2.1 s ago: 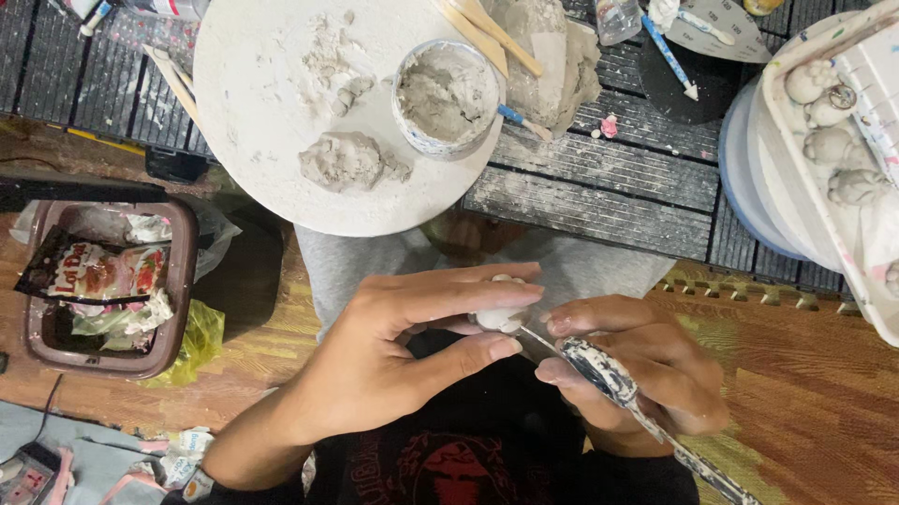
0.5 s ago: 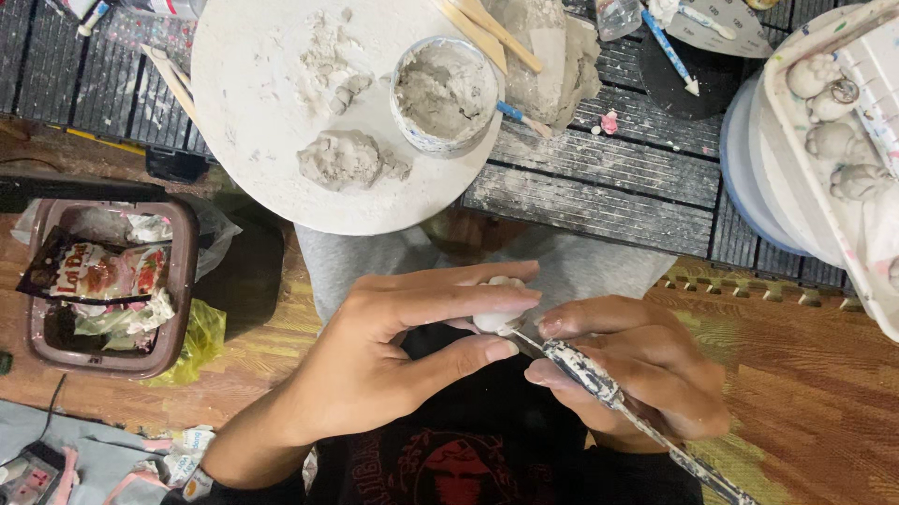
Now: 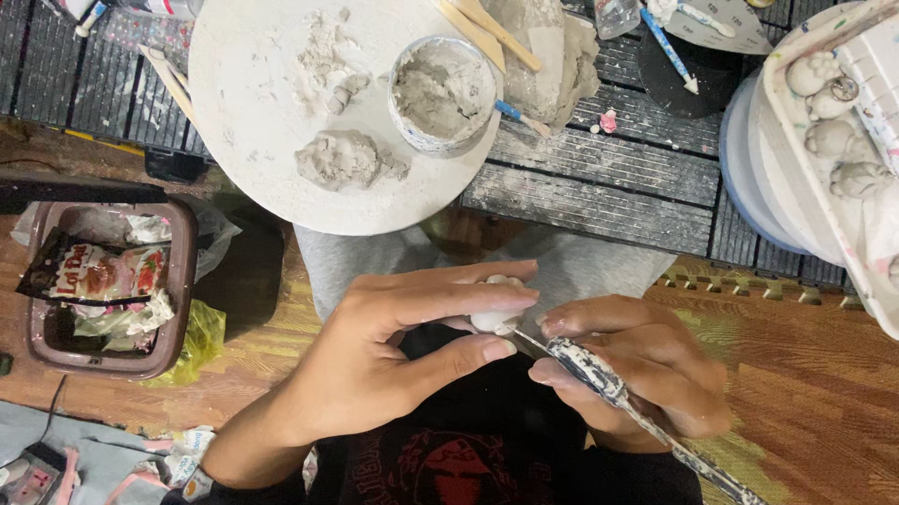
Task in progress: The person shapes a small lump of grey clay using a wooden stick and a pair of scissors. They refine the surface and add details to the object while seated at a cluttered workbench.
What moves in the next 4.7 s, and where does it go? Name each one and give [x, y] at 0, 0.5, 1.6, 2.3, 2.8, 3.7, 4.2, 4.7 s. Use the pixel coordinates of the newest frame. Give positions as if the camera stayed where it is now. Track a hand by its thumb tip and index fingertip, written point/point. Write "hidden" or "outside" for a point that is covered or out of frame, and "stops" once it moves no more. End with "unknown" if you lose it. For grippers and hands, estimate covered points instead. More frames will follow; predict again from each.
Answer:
clay-stained scissors: [610, 389] [616, 389] [633, 368] [613, 353] [611, 350] [617, 347] [623, 344] [645, 352]
left hand: [498, 355]/[524, 296] [493, 353]/[518, 295] [500, 336]/[497, 288] [494, 331]/[499, 287] [496, 334]/[498, 289] [495, 342]/[495, 297] [496, 345]/[495, 294] [487, 342]/[504, 267]
right hand: [532, 372]/[583, 351] [545, 372]/[608, 359] [566, 369]/[617, 333] [541, 348]/[579, 321] [544, 348]/[579, 319] [548, 343]/[579, 317] [556, 336]/[596, 309] [570, 345]/[633, 313]

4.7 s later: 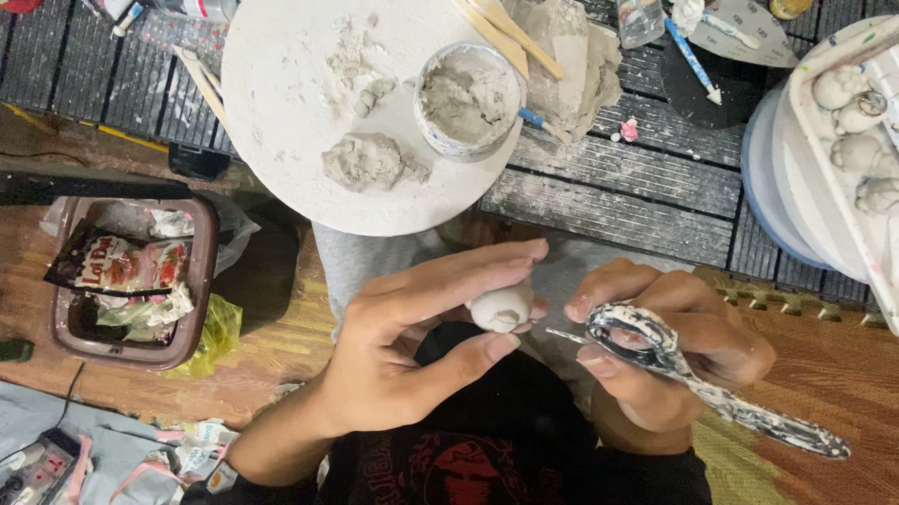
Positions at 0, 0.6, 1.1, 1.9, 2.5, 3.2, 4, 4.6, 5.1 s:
clay-stained scissors: [663, 362] [676, 355] [647, 358] [626, 366] [639, 362] [645, 374] [650, 378] [629, 375] [624, 372]
left hand: [504, 345]/[524, 272] [511, 303]/[534, 257] [496, 317]/[531, 251] [516, 352]/[532, 267] [511, 351]/[528, 273] [502, 352]/[505, 312] [508, 372]/[505, 277] stops
right hand: [586, 352]/[652, 322] [606, 342]/[658, 324] [578, 351]/[631, 327] [557, 361]/[621, 341] [577, 353]/[632, 331] [572, 367]/[629, 347] [573, 376]/[619, 348] [550, 373]/[575, 350] [545, 374]/[589, 353]

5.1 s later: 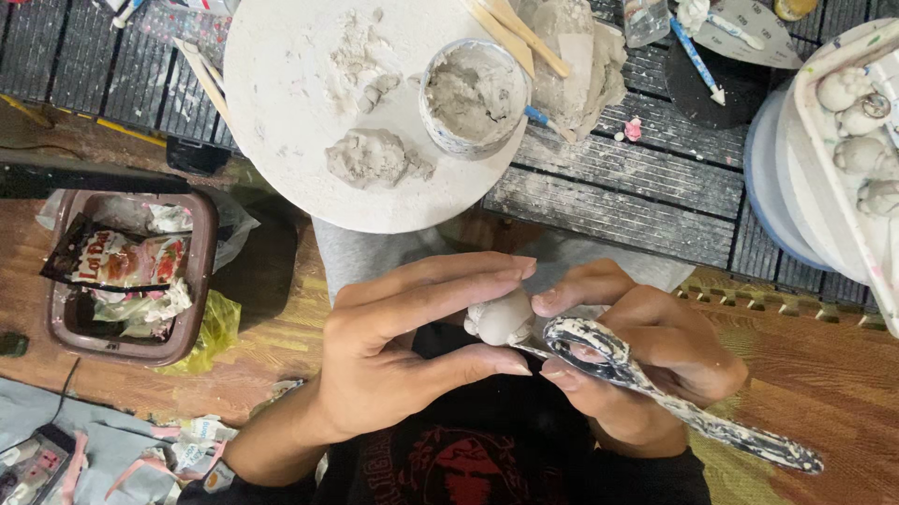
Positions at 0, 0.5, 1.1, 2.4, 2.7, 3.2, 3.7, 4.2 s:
small grey clay figurine: [500, 317] [501, 318] [500, 317] [512, 339] stops
clay-stained scissors: [628, 372] [633, 371] [636, 368] [549, 443] [546, 440] [546, 440] [550, 441] [554, 442]
left hand: [517, 372]/[511, 278] [516, 371]/[510, 278] [514, 372]/[508, 279] [506, 375]/[525, 318] [506, 374]/[525, 323] [504, 379]/[523, 323] [503, 379]/[522, 319] [501, 378]/[520, 317]
right hand: [548, 373]/[592, 352] [553, 367]/[590, 344] [563, 363]/[599, 337] [540, 442]/[567, 422] [535, 443]/[559, 421] [538, 442]/[559, 422] [535, 439]/[561, 425] [544, 436]/[570, 425]

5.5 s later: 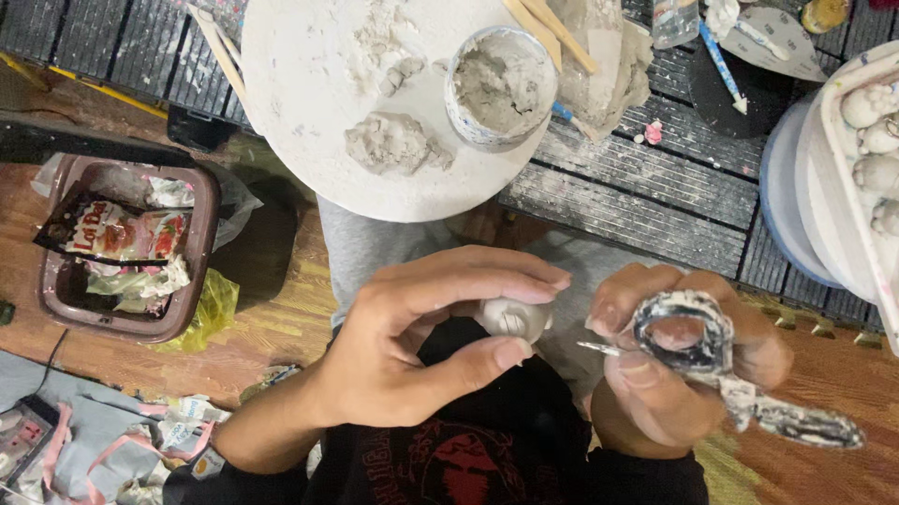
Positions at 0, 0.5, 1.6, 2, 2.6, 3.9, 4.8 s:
small grey clay figurine: [514, 317] [519, 319] [519, 312] [520, 313] [520, 313] [515, 303] [503, 341]
clay-stained scissors: [702, 368] [708, 369] [706, 378] [659, 370] [641, 359] [656, 370] [724, 171]
left hand: [518, 354]/[539, 298] [503, 375]/[542, 292] [530, 343]/[549, 279] [537, 344]/[540, 286] [536, 340]/[542, 292] [532, 338]/[529, 280] [499, 382]/[493, 338]
right hand: [629, 356]/[663, 333] [649, 368]/[685, 336] [710, 341]/[665, 318] [593, 347]/[655, 326] [573, 329]/[631, 314] [588, 341]/[636, 323] [655, 172]/[660, 182]

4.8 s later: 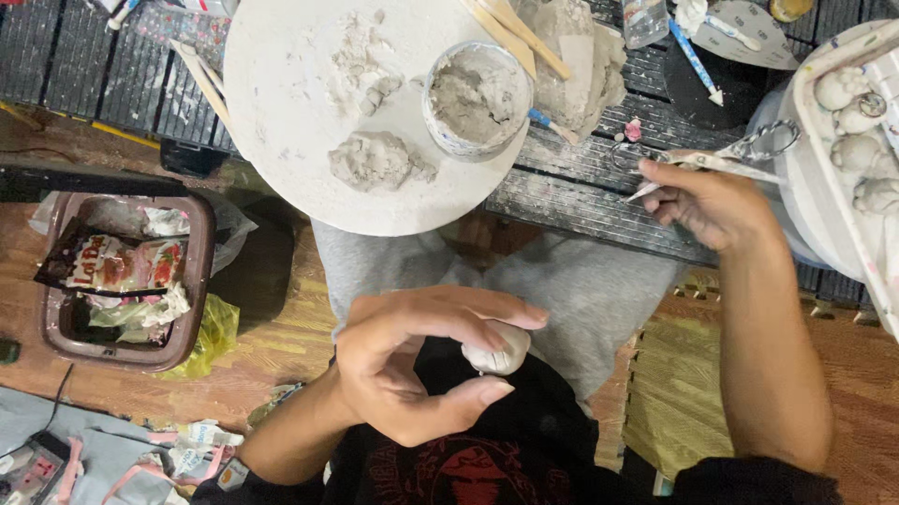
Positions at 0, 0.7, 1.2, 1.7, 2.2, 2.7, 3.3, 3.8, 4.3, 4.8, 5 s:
small grey clay figurine: [497, 346] [491, 344] [508, 332] [509, 336] [509, 337] [507, 335] [504, 329] [497, 306] [478, 283] [468, 268] [468, 268]
clay-stained scissors: [709, 161] [696, 190] [636, 383] [605, 374] [602, 374] [607, 376] [690, 375] [693, 171] [659, 179] stops
wooden sculpting knife: [524, 34] [524, 34] [524, 34] [524, 34] [524, 34] [524, 34] [524, 34] [524, 34] [524, 34] outside outside
left hand: [497, 387]/[487, 344] [498, 387]/[494, 323] [523, 355]/[521, 314] [528, 356]/[529, 311] [526, 357]/[530, 314] [523, 358]/[525, 313] [515, 357]/[521, 320] [504, 334]/[505, 302] [472, 308]/[475, 280] [464, 289]/[470, 253] [475, 295]/[481, 246]
right hand: [642, 167]/[648, 176] [671, 184]/[670, 170] [570, 379]/[625, 343] [554, 375]/[606, 336] [557, 377]/[616, 339] [557, 372]/[607, 345] [637, 356]/[635, 334] [638, 174]/[643, 187] [685, 155]/[685, 160] [520, 29]/[527, 10] [571, 0]/outside

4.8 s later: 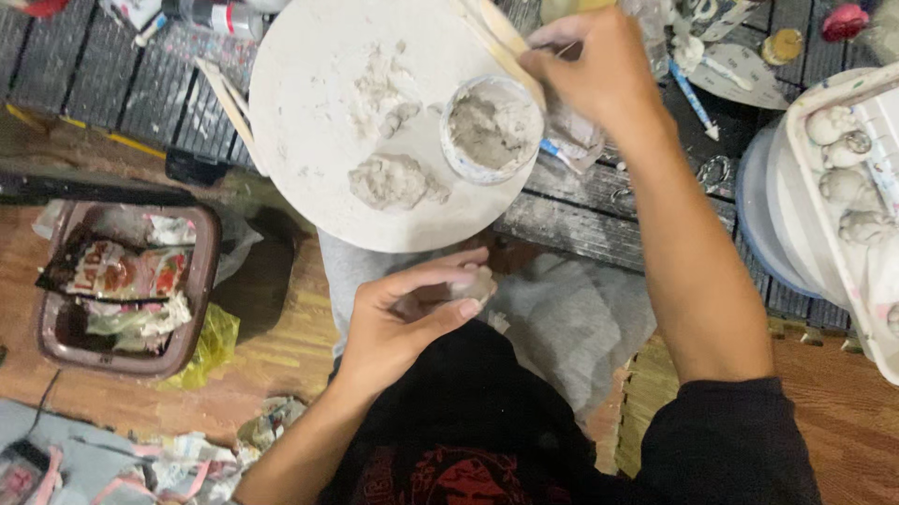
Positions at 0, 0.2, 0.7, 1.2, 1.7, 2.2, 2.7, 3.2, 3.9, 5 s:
small grey clay figurine: [473, 286] [474, 286] [488, 311] [501, 327] [502, 334] [502, 337] [503, 337] [504, 325] stops
wooden sculpting knife: [513, 34] [565, 26] [615, 305] [688, 381] [636, 409] [629, 411] [630, 428] [638, 428] [634, 413] [652, 416]
left hand: [469, 307]/[476, 272] [480, 313]/[487, 265] [488, 346]/[498, 288] [511, 367]/[515, 291] [516, 375]/[516, 295] [519, 374]/[522, 295] [519, 375]/[520, 295] [521, 359]/[513, 295] [523, 372]/[512, 299] [524, 372]/[513, 301]
right hand: [527, 60]/[534, 43] [578, 37]/[575, 23] [666, 342]/[646, 305] [700, 389]/[689, 361] [636, 446]/[629, 409] [628, 444]/[621, 406] [642, 466]/[633, 427] [659, 417]/[645, 381] [671, 431]/[645, 383] [660, 435]/[630, 393]

